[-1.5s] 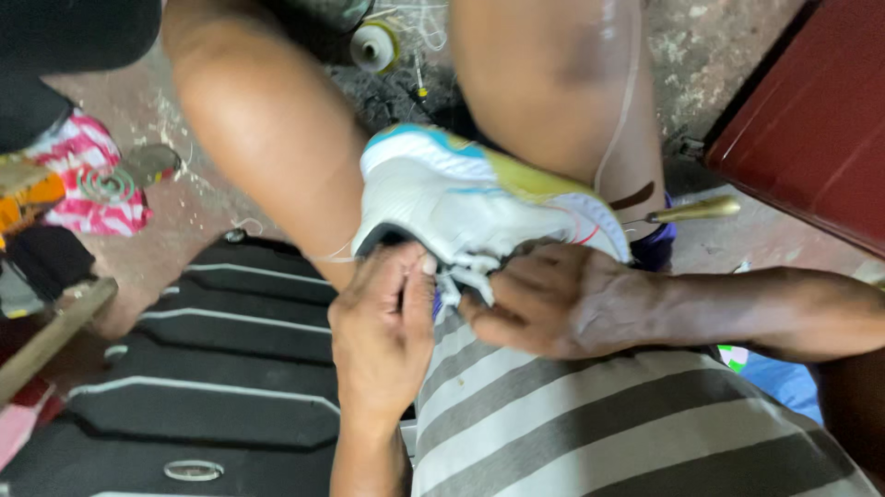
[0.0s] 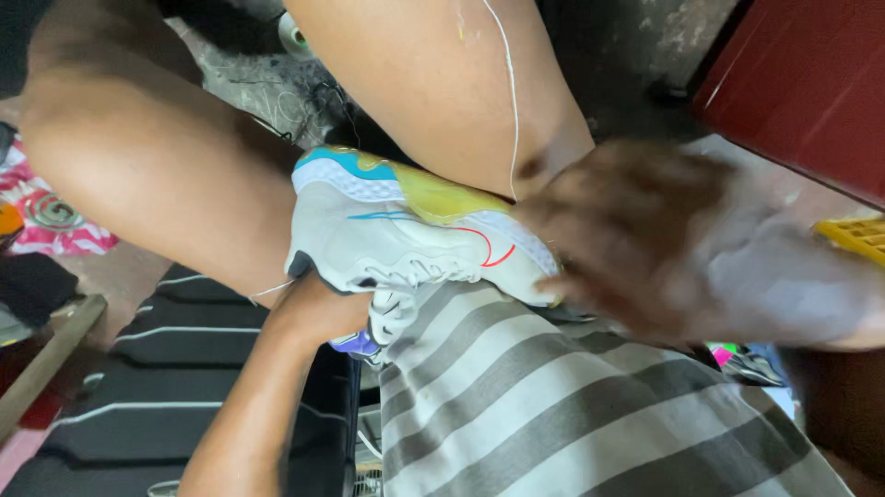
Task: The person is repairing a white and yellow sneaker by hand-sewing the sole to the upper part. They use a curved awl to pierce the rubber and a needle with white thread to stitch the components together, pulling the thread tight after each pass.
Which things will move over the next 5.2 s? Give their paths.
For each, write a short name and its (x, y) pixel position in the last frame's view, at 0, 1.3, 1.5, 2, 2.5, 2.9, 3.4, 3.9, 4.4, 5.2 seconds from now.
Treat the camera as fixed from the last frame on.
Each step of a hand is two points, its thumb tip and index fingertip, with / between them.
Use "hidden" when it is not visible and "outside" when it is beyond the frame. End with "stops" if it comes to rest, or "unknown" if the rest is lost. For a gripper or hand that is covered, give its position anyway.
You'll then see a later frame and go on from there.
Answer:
white and yellow sneaker: (412, 237) (399, 249) (400, 248) (404, 248) (401, 253) (397, 253) (432, 239) (424, 239) (412, 246) (411, 240)
brass-handled sewing awl: hidden (550, 252) (545, 252) (560, 242) (576, 232) (594, 215) (646, 214) (647, 223) (647, 233) (609, 248)
white thread: (513, 104) (501, 117) (495, 119) (492, 116) (484, 105) (477, 111) (492, 104) (496, 108) (520, 173) (621, 150)
left hand: (406, 288)/(413, 266) (391, 294)/(406, 276) (401, 294)/(414, 271) (387, 285)/(403, 264) (384, 307)/(395, 279) (360, 319)/(371, 293) (348, 333)/(324, 301) (573, 251)/(567, 229) (536, 274)/(542, 184) (595, 298)/(561, 135)
right hand: (555, 293)/(534, 208) (582, 280)/(549, 244) (577, 279)/(547, 240) (578, 261)/(553, 234) (554, 264)/(616, 225) (575, 254)/(639, 200) (604, 243)/(667, 205) (602, 280)/(612, 226) (620, 270)/(621, 263) (734, 90)/(737, 77)

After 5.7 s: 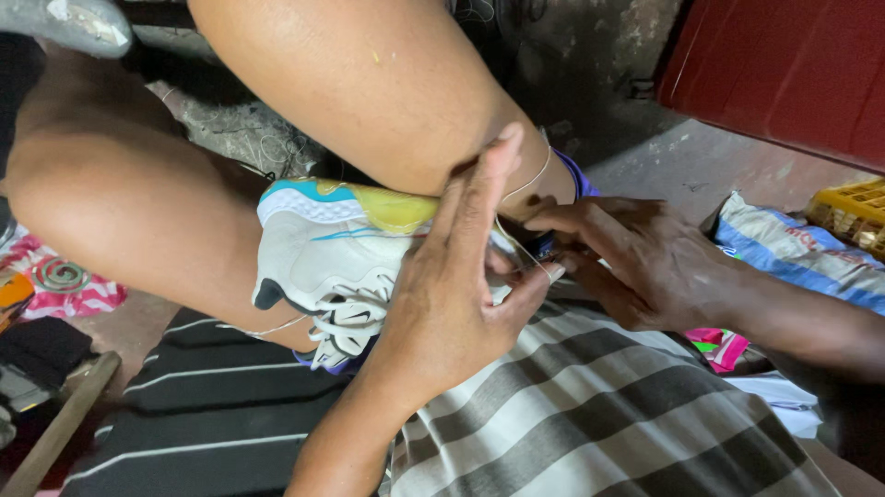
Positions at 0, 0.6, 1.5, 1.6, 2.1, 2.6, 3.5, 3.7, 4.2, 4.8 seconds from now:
white and yellow sneaker: (379, 248) (397, 238) (403, 236) (401, 236) (388, 250) (393, 253) (387, 258) (385, 259) (397, 237) (375, 239)
brass-handled sewing awl: (560, 246) (559, 228) (553, 220) (555, 224) (556, 236) (568, 241) (490, 249) (487, 250) (508, 201) (552, 273)
white thread: (532, 179) (555, 213) (537, 213) (540, 213) (524, 219) (537, 247) (515, 158) (503, 160) (474, 127) (505, 178)
left hand: (546, 279)/(498, 126) (332, 332)/(311, 312) (297, 322)/(300, 319) (340, 304)/(335, 296) (365, 302)/(351, 287) (354, 298)/(351, 284) (362, 323)/(354, 301) (343, 318)/(338, 312) (417, 284)/(390, 245) (504, 290)/(483, 236)
right hand: (572, 266)/(543, 209) (511, 286)/(506, 196) (509, 268)/(504, 205) (504, 268)/(501, 206) (531, 308)/(509, 175) (533, 285)/(529, 237) (445, 254)/(488, 257) (445, 251)/(486, 257) (477, 217)/(504, 235) (573, 273)/(533, 258)

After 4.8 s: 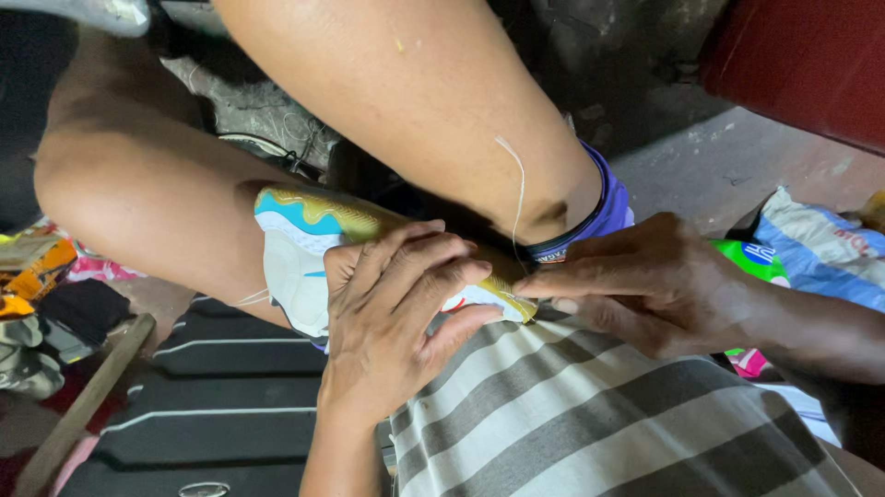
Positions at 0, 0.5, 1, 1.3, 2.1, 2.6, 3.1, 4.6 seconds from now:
white and yellow sneaker: (371, 255) (365, 256) (355, 260) (345, 256) (378, 260) (368, 270) (383, 255) (417, 252)
brass-handled sewing awl: (550, 300) (542, 293) (537, 283) (516, 250) hidden hidden (577, 214) (618, 216)
white thread: (521, 193) (521, 193) (521, 193) (521, 193) (477, 202) (314, 297) (349, 322) (533, 187)
left hand: (499, 317)/(477, 264) (494, 316)/(472, 264) (494, 309)/(479, 254) (491, 297)/(478, 237) (298, 348)/(287, 348) (321, 326)/(263, 336) (304, 353)/(288, 354) (387, 316)/(393, 295)
right hand: (574, 299)/(531, 284) (560, 294)/(515, 274) (562, 290)/(522, 271) (547, 274)/(510, 253) (520, 265)/(526, 251) (569, 229)/(549, 212) (522, 282)/(506, 229) (414, 416)/(421, 394)

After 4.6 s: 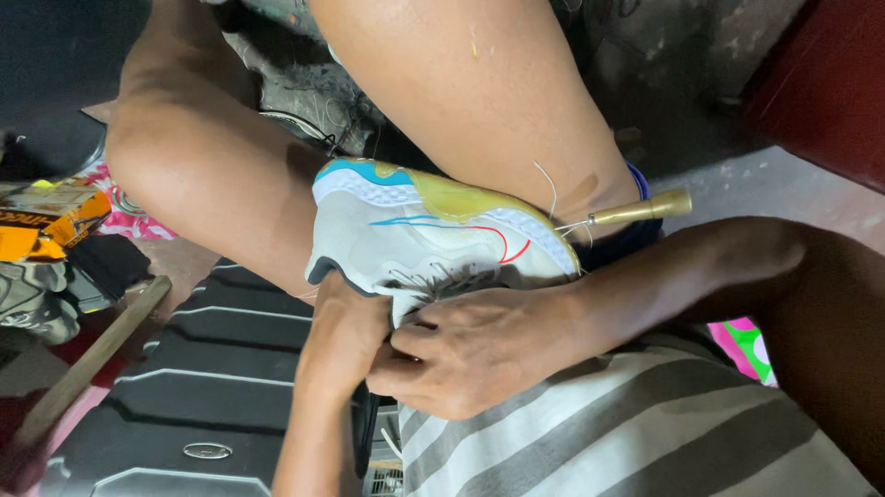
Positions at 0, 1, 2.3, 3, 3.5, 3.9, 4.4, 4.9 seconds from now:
white and yellow sneaker: (436, 232) (423, 237) (410, 235) (406, 235) (404, 243) (400, 243) (428, 227) (418, 217)
brass-handled sewing awl: (631, 211) (577, 244) (527, 251) (546, 244) (608, 212) (660, 198) (665, 218) (601, 256)
white thread: (552, 191) (537, 197) (526, 199) (522, 194) (527, 193) (555, 230) (584, 235) (538, 217)
left hand: (397, 293)/(406, 275) (410, 275)/(424, 246) (401, 264)/(412, 240) (386, 276)/(397, 254) (388, 292)/(395, 260) (337, 323)/(347, 278) (584, 274)/(567, 231) (507, 240)/(506, 185)
right hand: (414, 381)/(423, 360) (572, 273)/(560, 235) (533, 256)/(531, 238) (546, 274)/(559, 228) (569, 246)/(626, 201) (627, 217)/(705, 194) (615, 237)/(691, 212) (567, 274)/(570, 254)

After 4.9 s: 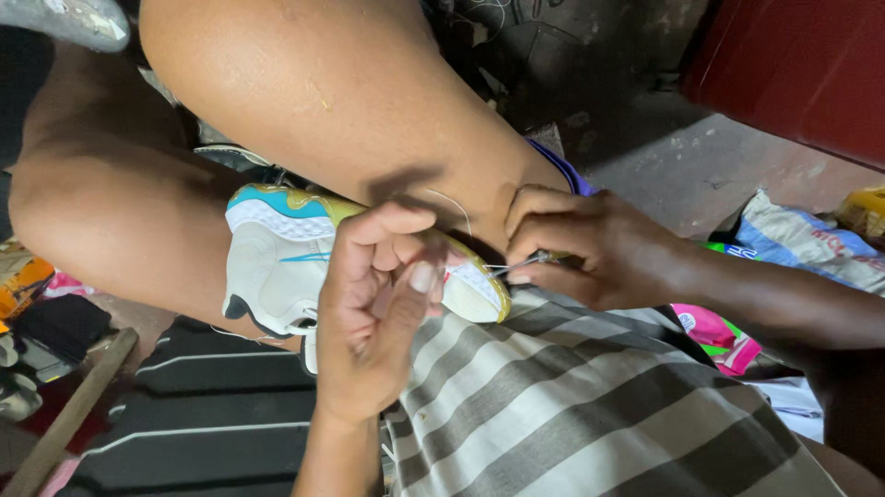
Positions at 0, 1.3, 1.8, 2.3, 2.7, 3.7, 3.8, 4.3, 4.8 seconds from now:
white and yellow sneaker: (339, 257) (326, 271) (346, 265) (338, 271) (327, 269) (337, 268) (326, 270) (347, 270) (338, 280)
brass-handled sewing awl: (548, 257) (524, 252) (537, 236) (603, 240) (521, 261) (522, 273) (519, 260) (527, 242) (510, 249)
white thread: (470, 232) (491, 257) (476, 265) (529, 210) (475, 223) (492, 187) (479, 212) (518, 209) (189, 366)
left hand: (435, 266)/(423, 210) (415, 308)/(418, 263) (478, 298)/(461, 287) (469, 303)/(484, 279) (511, 299)/(461, 257) (507, 306)/(462, 193) (452, 321)/(430, 268) (320, 333)/(297, 319) (45, 390)/(81, 441)
right hand: (514, 282)/(516, 260) (501, 276)/(498, 252) (515, 274)/(485, 233) (569, 286)/(564, 267) (502, 296)/(499, 265) (520, 277)/(487, 237) (519, 274)/(482, 235) (487, 311)/(473, 209) (469, 300)/(446, 228)

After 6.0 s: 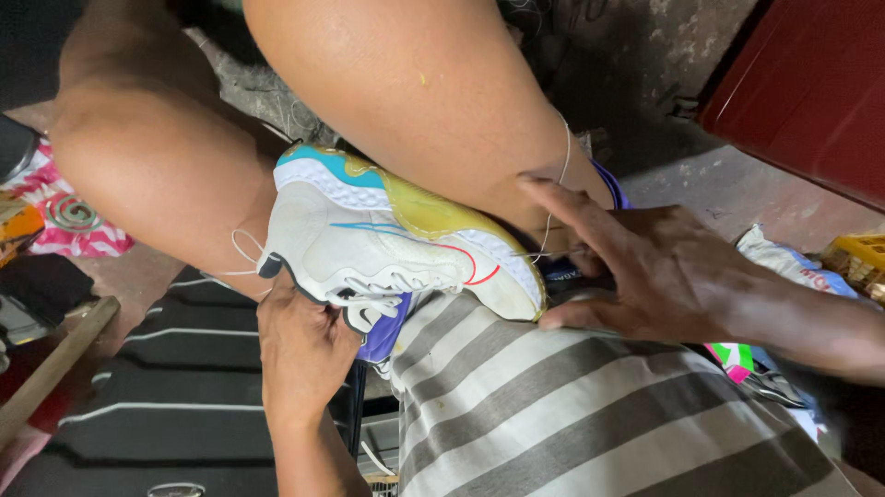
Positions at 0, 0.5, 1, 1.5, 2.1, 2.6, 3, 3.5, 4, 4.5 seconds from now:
white and yellow sneaker: (394, 240) (396, 235) (398, 235) (384, 238) (378, 226) (418, 235) (419, 219) (411, 223) (389, 227) (359, 205)
brass-handled sewing awl: (574, 250) (552, 240) (628, 196) (510, 230) (518, 209) (550, 257) (573, 290) (560, 290) (550, 275) (529, 239)
white thread: (556, 200) (566, 169) (570, 241) (541, 141) (523, 128) (594, 163) (580, 188) stops
left hand: (366, 289)/(351, 265) (361, 285)/(344, 289) (344, 299)/(351, 267) (354, 304)/(338, 304) (205, 338)/(211, 329) (533, 280)/(525, 215) (520, 309)/(509, 259) (514, 306)/(506, 253) (513, 294)/(500, 239) (507, 288)/(500, 222)
right hand: (547, 325)/(530, 182) (542, 297)/(529, 231) (616, 206)/(611, 227) (468, 244)/(510, 242) (477, 220)/(508, 231) (667, 145)/(639, 149) (587, 296)/(552, 273) (571, 295)/(534, 275) (591, 296)/(535, 248) (584, 271)/(540, 248)

